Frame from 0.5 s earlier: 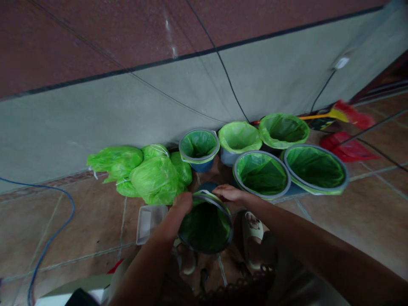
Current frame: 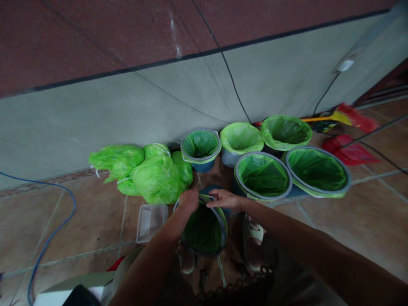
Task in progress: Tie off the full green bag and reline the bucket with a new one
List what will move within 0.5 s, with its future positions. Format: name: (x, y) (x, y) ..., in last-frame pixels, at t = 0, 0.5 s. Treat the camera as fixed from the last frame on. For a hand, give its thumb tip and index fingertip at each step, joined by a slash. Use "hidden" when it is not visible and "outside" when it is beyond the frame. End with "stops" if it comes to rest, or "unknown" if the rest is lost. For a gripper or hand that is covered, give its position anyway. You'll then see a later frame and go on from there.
bucket with green liner and gray rim: (203, 224) (206, 196)
right hand: (207, 207)/(208, 201) (224, 194)/(230, 182)

